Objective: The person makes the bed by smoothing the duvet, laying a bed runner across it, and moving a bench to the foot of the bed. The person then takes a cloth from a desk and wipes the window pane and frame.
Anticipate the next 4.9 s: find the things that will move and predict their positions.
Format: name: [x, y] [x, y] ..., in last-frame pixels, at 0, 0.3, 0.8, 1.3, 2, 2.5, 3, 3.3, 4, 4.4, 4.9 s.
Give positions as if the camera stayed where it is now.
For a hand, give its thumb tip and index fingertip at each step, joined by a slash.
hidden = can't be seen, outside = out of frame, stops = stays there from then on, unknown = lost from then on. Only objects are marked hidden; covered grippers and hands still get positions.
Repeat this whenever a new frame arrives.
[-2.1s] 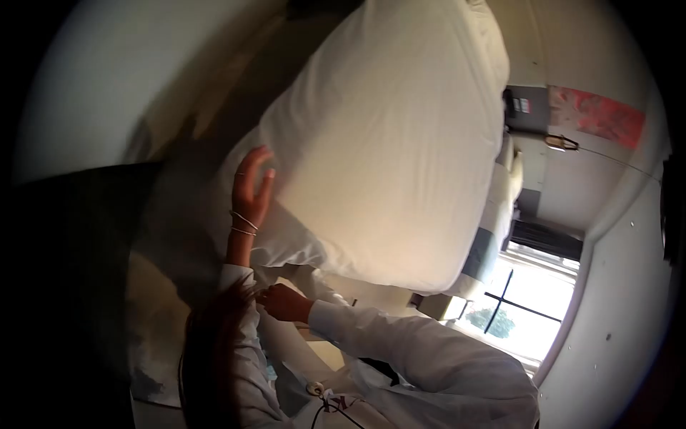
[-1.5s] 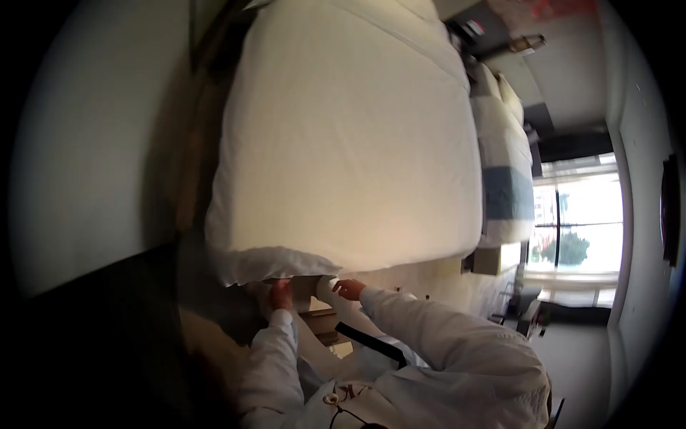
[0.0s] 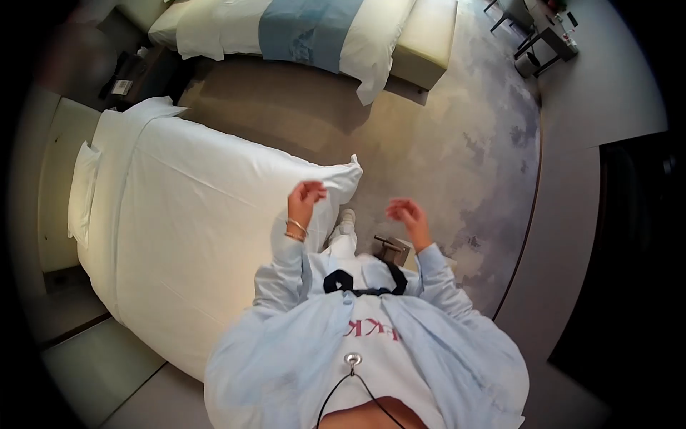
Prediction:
white duvet: [193, 225] [193, 225] [193, 225] [193, 225] [205, 201] [170, 184] [155, 162] [126, 158] [126, 158] [120, 161] [113, 146]
left hand: [314, 189]/[319, 183] [313, 100]/[317, 96] [294, 68]/[295, 65] [177, 76]/[178, 76] [188, 114]/[191, 114] [150, 131]/[147, 138] [187, 98]/[179, 103] [165, 76]/[158, 82] [152, 114]/[150, 125] [136, 124]/[142, 123] [135, 103]/[139, 110]
right hand: [399, 213]/[392, 206] [401, 123]/[395, 120] [360, 37]/[355, 41] [214, 53]/[213, 58] [199, 122]/[204, 126] [203, 107]/[205, 107] [219, 115]/[220, 114] [209, 99]/[209, 101] [151, 80]/[152, 82] [125, 96]/[127, 99] [127, 103]/[129, 103]

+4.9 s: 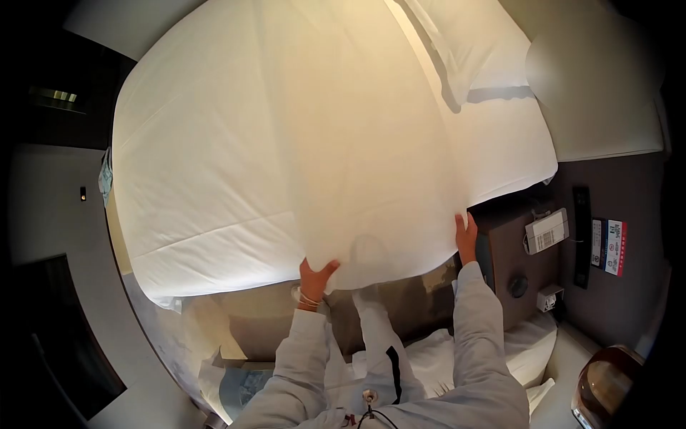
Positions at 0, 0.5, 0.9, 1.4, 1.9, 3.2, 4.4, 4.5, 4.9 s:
white duvet: [279, 161] [298, 172] [313, 183] [314, 194] [229, 125] stops
left hand: [337, 260]/[327, 249] [345, 273]/[336, 257] [357, 298]/[355, 287] [351, 304]/[344, 295] [326, 318]/[320, 319] outside [99, 354]/[99, 353] [93, 342]/[92, 341] [74, 305]/[76, 312]
right hand: [457, 214]/[458, 213] [455, 214]/[457, 223] [433, 256]/[422, 256] [436, 294]/[442, 288] [462, 286]/[459, 284] unknown

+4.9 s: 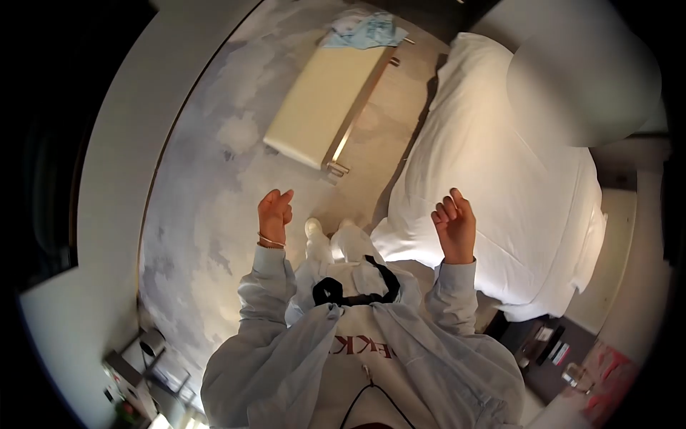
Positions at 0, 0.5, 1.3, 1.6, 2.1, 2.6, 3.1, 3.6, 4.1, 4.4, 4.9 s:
blue patterned bed runner: [362, 30] [362, 30] [362, 30] [371, 33] [379, 25] [433, 14] [489, 85] [494, 103] [529, 118] [536, 160] [520, 177]
left hand: [289, 191]/[275, 207] [360, 73]/[344, 79] [377, 36]/[372, 34] [361, 32]/[355, 23] [403, 28]/[392, 32] [471, 4]/outside [490, 43]/[481, 46] [510, 31]/[502, 28] [586, 56]/[586, 57] [582, 134]/[589, 134] [506, 159]/[505, 165]
right hand: [457, 195]/[454, 196] [514, 98]/[513, 98] [458, 38]/[455, 39] [429, 43]/[425, 43] [427, 38]/[431, 40] [467, 20]/[471, 22] [523, 52]/[528, 59] [557, 115]/[561, 124] [564, 183]/[561, 189] [547, 210]/[545, 227] [504, 168]/[505, 172]

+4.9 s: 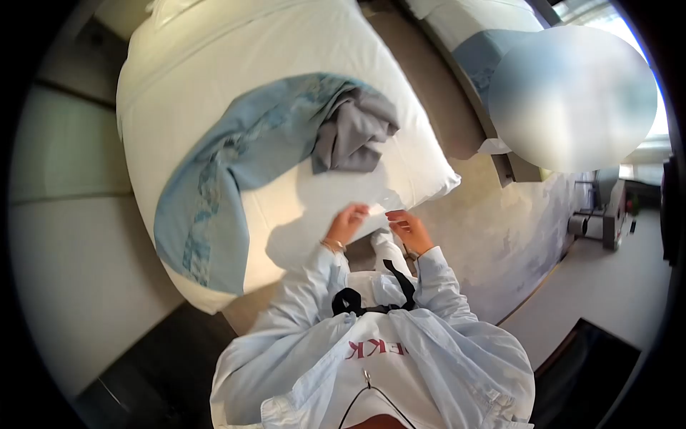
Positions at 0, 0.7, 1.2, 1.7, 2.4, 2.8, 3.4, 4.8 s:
blue patterned bed runner: [252, 145] [252, 145] [252, 145] [252, 145] [252, 145] [252, 145] [315, 89] [309, 130]
left hand: [363, 216]/[366, 209] [498, 150]/[490, 155] [522, 113]/[518, 113] [535, 72]/[531, 72] [453, 105]/[457, 111] [370, 99]/[358, 111] [382, 32]/[377, 49] [326, 137]/[311, 155]
right hand: [394, 221]/[391, 212] [567, 212]/[565, 208] [572, 208]/[570, 205] [581, 128]/[578, 126] [496, 29]/[490, 30] [431, 27]/[426, 31] [392, 33]/[385, 41] [295, 30]/[279, 42]

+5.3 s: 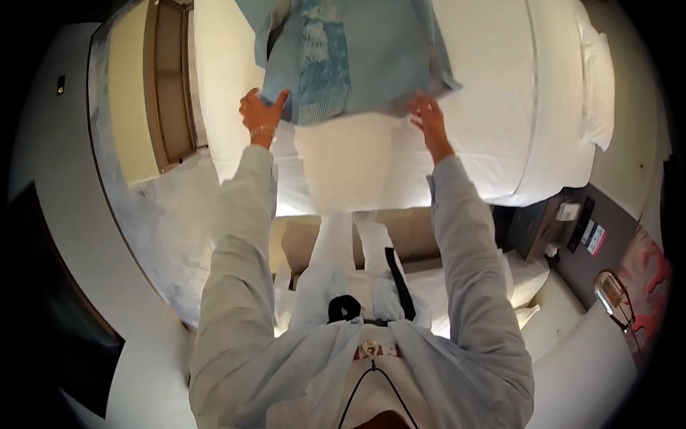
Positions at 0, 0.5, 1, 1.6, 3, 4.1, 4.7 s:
blue patterned bed runner: [343, 59] [320, 94] [328, 139] [348, 73] stops
left hand: [286, 93]/[249, 93] [294, 187]/[294, 173] [329, 286]/[334, 275] [312, 251]/[312, 244] [461, 198]/[466, 200] [516, 239]/[515, 232] [464, 210]/[466, 204]
right hand: [418, 98]/[417, 96] [408, 95]/[399, 100] [371, 235]/[367, 220] [437, 262]/[438, 257] [433, 197]/[419, 187] [458, 211]/[452, 205] [480, 204]/[468, 210]

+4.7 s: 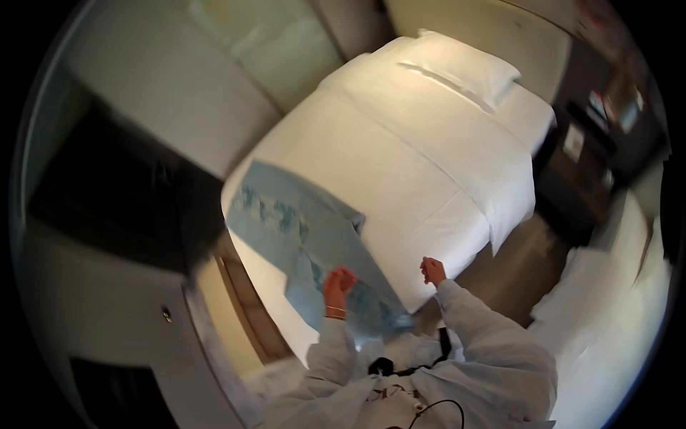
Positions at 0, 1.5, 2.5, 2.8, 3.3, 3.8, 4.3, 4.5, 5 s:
blue patterned bed runner: [300, 241] [315, 288] [357, 283] [359, 289] [316, 240] stops
left hand: [337, 271]/[342, 268] [298, 332]/[300, 334] [320, 325]/[321, 325] [324, 332]/[314, 328] [283, 386]/[285, 377] outside outside [211, 417]/[212, 425] [198, 345]/[195, 350]
right hand: [424, 257]/[421, 268] [322, 302]/[327, 290] [400, 266]/[406, 269] [397, 261]/[398, 261] [322, 322]/[323, 332] [233, 396]/[235, 400] [219, 372]/[220, 374] [207, 350]/[207, 351] [214, 304]/[217, 302]

